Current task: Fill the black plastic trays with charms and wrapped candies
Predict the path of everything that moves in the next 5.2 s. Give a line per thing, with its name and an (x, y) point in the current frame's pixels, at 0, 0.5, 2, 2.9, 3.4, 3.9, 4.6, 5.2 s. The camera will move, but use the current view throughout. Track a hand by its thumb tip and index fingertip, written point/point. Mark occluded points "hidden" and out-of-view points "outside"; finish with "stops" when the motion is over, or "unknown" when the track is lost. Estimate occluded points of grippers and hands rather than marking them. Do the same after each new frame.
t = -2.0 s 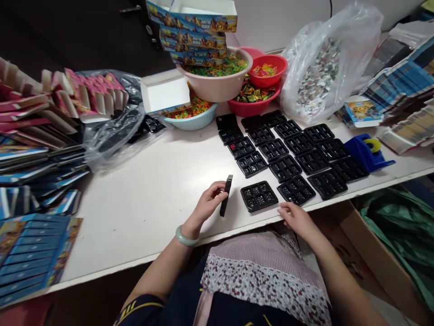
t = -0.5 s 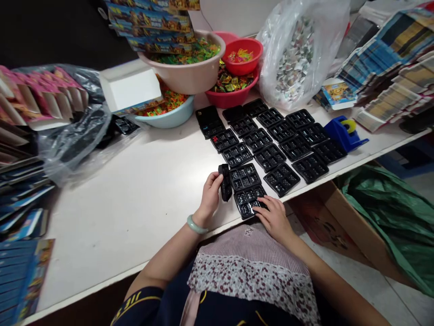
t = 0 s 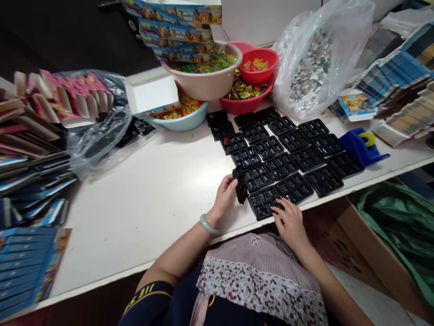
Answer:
black plastic tray: (239, 184) (221, 168) (199, 138) (204, 139) stops
black plastic tray: hidden hidden hidden (139, 130) (135, 134) (171, 168) (197, 168) (190, 176)
left hand: (235, 180)/(237, 177) (224, 181)/(223, 174) (203, 147)/(203, 141) (158, 138)/(159, 138) (143, 138)/(143, 138) (170, 183)/(176, 178) (201, 173)/(201, 165) (194, 172)/(194, 168)
right hand: (276, 215)/(271, 209) (229, 176)/(228, 178) (201, 139)/(206, 142) (203, 150)/(202, 149) (201, 169)/(199, 170) (183, 158)/(186, 162) (196, 168)/(205, 172) (199, 170)/(207, 175)

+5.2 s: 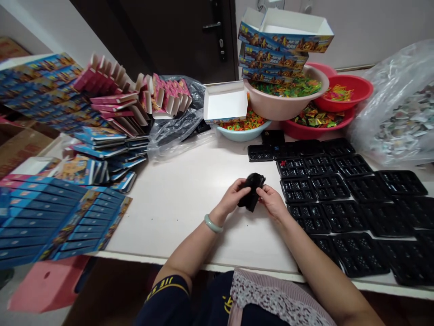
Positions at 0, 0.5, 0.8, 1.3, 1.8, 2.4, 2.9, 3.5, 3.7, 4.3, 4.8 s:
black plastic tray: (256, 188) (262, 185) (274, 185) (274, 185) (274, 185) (276, 209) (277, 197) (253, 204) (252, 203) (265, 187) (273, 184)
black plastic tray: hidden hidden hidden (261, 199) (261, 188) (258, 172) (258, 172) (258, 172) (258, 172) (258, 172) (266, 166)
black plastic tray: (248, 193) (238, 196) (253, 193) (255, 209) (236, 194) (241, 207) (236, 213) (252, 244) (266, 239) (273, 212) (270, 210)
left hand: (249, 188)/(248, 182) (238, 195)/(240, 190) (254, 205)/(256, 198) (257, 211)/(257, 206) (236, 195)/(235, 190) (242, 221)/(245, 214) (241, 227)/(244, 224) (261, 264)/(265, 257) (276, 264)/(273, 256) (275, 217)/(278, 205) (262, 169)/(256, 160)
right hand: (257, 189)/(260, 194) (261, 194)/(263, 194) (263, 200)/(263, 199) (258, 205)/(263, 210) (270, 190)/(272, 194) (269, 211)/(267, 206) (278, 214)/(280, 216) (271, 231)/(263, 225) (269, 206)/(260, 201) (279, 195)/(276, 191) (272, 223)/(263, 206)

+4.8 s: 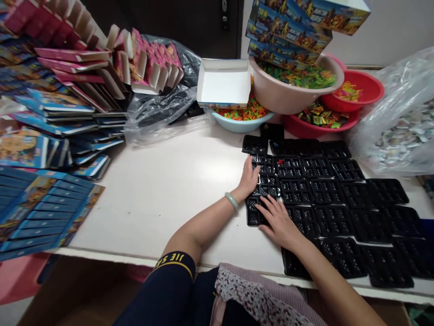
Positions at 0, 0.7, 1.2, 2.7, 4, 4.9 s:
black plastic tray: hidden hidden hidden hidden (219, 178) (227, 145)
black plastic tray: hidden (174, 117) (190, 146) (219, 235) (211, 188) (208, 185)
left hand: (258, 167)/(252, 156) (177, 126)/(170, 115) (181, 149)/(185, 140) (219, 239)/(218, 223) (219, 198)/(219, 186) (214, 193)/(213, 184)
right hand: (262, 224)/(255, 206) (246, 224)/(239, 214) (237, 202)/(233, 190) (282, 296)/(275, 288) (217, 192)/(223, 195) (216, 186)/(219, 185)

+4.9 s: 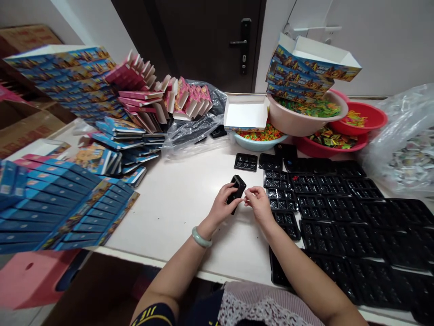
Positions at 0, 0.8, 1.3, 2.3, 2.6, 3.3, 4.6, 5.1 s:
black plastic tray: hidden hidden (243, 201) (243, 201) (243, 201) (243, 201) (248, 196) (255, 198)
black plastic tray: (236, 192) (233, 202) (223, 209) (235, 232) (218, 236) (208, 231) (226, 198) (231, 208)
left hand: (241, 200)/(240, 192) (235, 209)/(233, 200) (228, 214)/(226, 208) (235, 235)/(234, 228) (222, 251)/(222, 242) (209, 233)/(205, 224) (225, 195)/(224, 192) (226, 207)/(226, 201)
right hand: (244, 193)/(245, 193) (246, 199)/(248, 201) (254, 216)/(255, 220) (249, 235)/(253, 241) (249, 260)/(249, 259) (277, 302)/(272, 303) (255, 190)/(252, 182) (263, 190)/(257, 184)

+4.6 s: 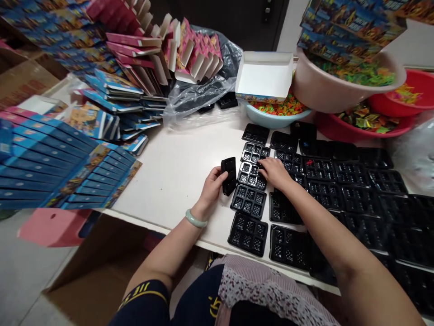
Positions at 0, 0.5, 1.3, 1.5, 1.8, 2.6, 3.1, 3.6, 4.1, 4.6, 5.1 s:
black plastic tray: hidden hidden hidden hidden (241, 146) (236, 129) stops
black plastic tray: hidden hidden hidden hidden hidden hidden hidden (218, 180) (209, 167) stops
black plastic tray: (229, 176) (233, 187) (233, 151) (233, 148) (236, 153) (221, 167) (203, 172) (215, 177) (206, 185) (213, 190) (211, 194)
left hand: (227, 172)/(227, 169) (228, 185)/(228, 179) (231, 146)/(231, 144) (236, 149)/(235, 142) (241, 158)/(241, 150) (223, 175)/(223, 167) (203, 173)/(202, 168) (214, 179)/(215, 174) (207, 194)/(208, 185) (216, 196)/(217, 189) (211, 197)/(215, 191)
right hand: (260, 170)/(257, 162) (268, 170)/(263, 164) (263, 145)/(260, 140) (256, 144)/(253, 142) (240, 150)/(243, 153) (224, 165)/(227, 167) (234, 158)/(239, 162) (224, 173)/(232, 180) (222, 189)/(224, 188) (220, 191)/(224, 196) (223, 190)/(224, 197)

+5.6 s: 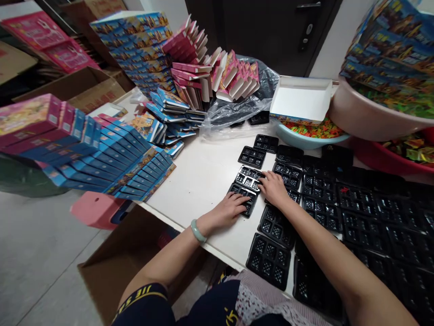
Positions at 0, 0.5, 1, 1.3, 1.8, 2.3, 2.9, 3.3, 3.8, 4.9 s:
black plastic tray: (242, 199) (246, 201) (246, 201) (246, 201) (246, 201) (246, 201) (246, 201) (246, 201) (246, 202) (248, 209)
black plastic tray: hidden hidden hidden hidden hidden hidden hidden (236, 251) (234, 236) (234, 236)
stack of black plastic trays: hidden hidden (238, 119) (242, 121) (254, 119) (257, 205) (256, 250) (198, 245) (205, 221) (229, 176)
left hand: (239, 214)/(248, 214) (243, 163)/(245, 160) (241, 126)/(239, 121) (245, 127)/(238, 128) (246, 135)/(243, 136) (240, 223)/(245, 224) (259, 272)/(258, 258) (200, 248)/(194, 238) (205, 226)/(199, 215) (229, 177)/(224, 171)
right hand: (259, 185)/(257, 181) (259, 166)/(258, 164) (266, 168)/(265, 165) (266, 170)/(264, 167) (268, 165)/(265, 161) (277, 200)/(277, 199) (264, 271)/(265, 263) (250, 273)/(252, 269) (246, 212)/(241, 207) (265, 176)/(264, 170)

